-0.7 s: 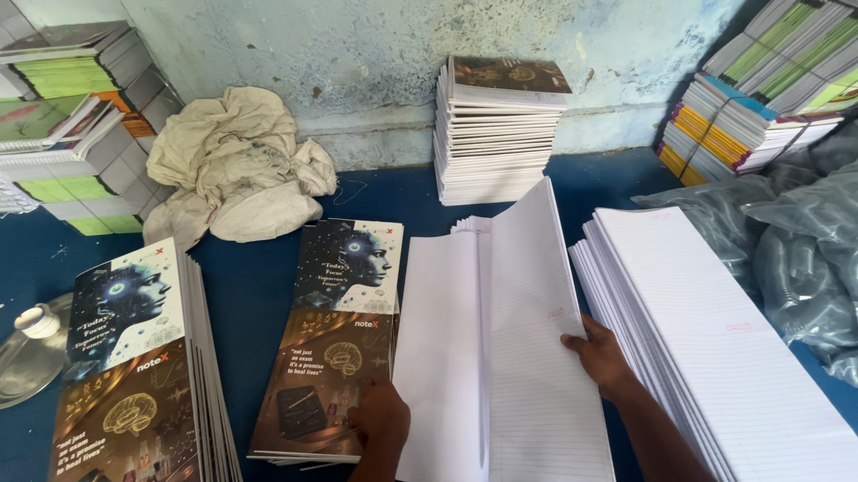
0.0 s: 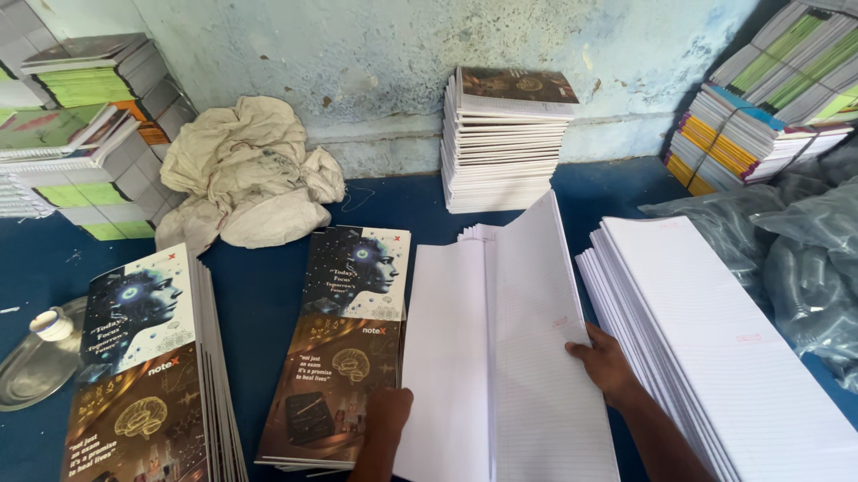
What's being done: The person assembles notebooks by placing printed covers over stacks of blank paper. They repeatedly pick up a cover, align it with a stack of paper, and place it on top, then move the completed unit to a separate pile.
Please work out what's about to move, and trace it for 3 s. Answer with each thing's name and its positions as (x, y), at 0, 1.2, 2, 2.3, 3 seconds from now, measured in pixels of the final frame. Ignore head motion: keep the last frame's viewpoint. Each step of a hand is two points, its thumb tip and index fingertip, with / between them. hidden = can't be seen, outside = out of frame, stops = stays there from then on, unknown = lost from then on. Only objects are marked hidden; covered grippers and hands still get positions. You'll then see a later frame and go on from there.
folded bundle of ruled paper with index page: (520, 348) (534, 337) (526, 340) (527, 339) (517, 334)
left hand: (408, 402)/(395, 400) (476, 332)/(490, 338) (484, 351)/(477, 358) (458, 337)/(467, 353) (462, 330)/(474, 334)
right hand: (570, 343)/(575, 328) (560, 348)/(562, 333) (556, 365)/(558, 355) stops

